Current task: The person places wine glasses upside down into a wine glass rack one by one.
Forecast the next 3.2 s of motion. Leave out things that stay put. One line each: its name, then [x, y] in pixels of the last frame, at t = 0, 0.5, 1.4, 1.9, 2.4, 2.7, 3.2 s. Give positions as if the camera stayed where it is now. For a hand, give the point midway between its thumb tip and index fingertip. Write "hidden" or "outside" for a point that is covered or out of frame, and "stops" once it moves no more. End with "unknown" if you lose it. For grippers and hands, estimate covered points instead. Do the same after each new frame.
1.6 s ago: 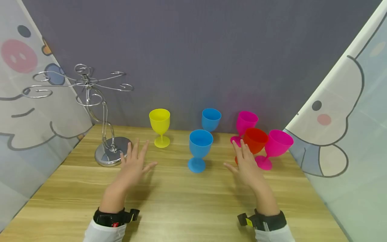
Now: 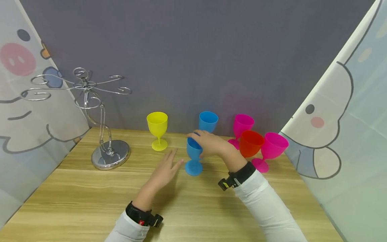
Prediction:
blue plastic wine glass: [194, 152] [196, 139] [194, 139] [190, 140] [189, 140] [187, 137] [178, 125]
left hand: [178, 156] [178, 151] [184, 130] [181, 130] [183, 134] [183, 132] [173, 120]
right hand: [192, 149] [200, 138] [206, 148] [201, 157] [199, 158] [198, 155] [193, 149]

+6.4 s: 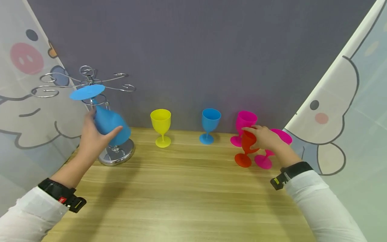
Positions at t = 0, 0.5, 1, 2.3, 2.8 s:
blue plastic wine glass: [107, 121] [104, 124] [106, 126] [107, 129] [107, 129]
left hand: [100, 116] [98, 120] [101, 122] [99, 119] [59, 101]

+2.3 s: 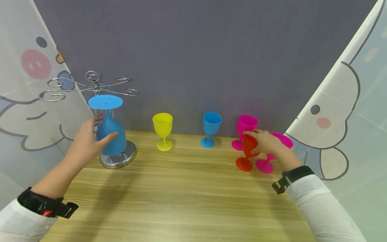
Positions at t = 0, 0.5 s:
left hand: [103, 122] [66, 104]

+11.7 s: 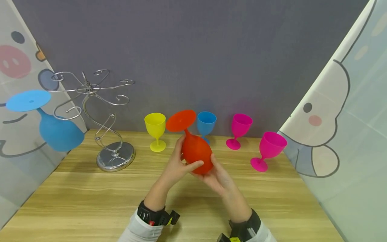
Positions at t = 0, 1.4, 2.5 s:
red plastic wine glass: [195, 149] [194, 147] [130, 126]
left hand: [195, 147] [194, 147] [128, 125]
right hand: [205, 152] [214, 148] [274, 115]

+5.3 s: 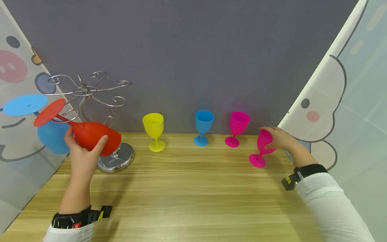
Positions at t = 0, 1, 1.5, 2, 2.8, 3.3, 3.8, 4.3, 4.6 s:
red plastic wine glass: [89, 134] [88, 138] [88, 139] [89, 141] [84, 141] stops
left hand: [82, 130] [81, 135] [83, 135] [84, 138] [76, 141] [71, 137] [62, 132] [27, 113] [23, 82]

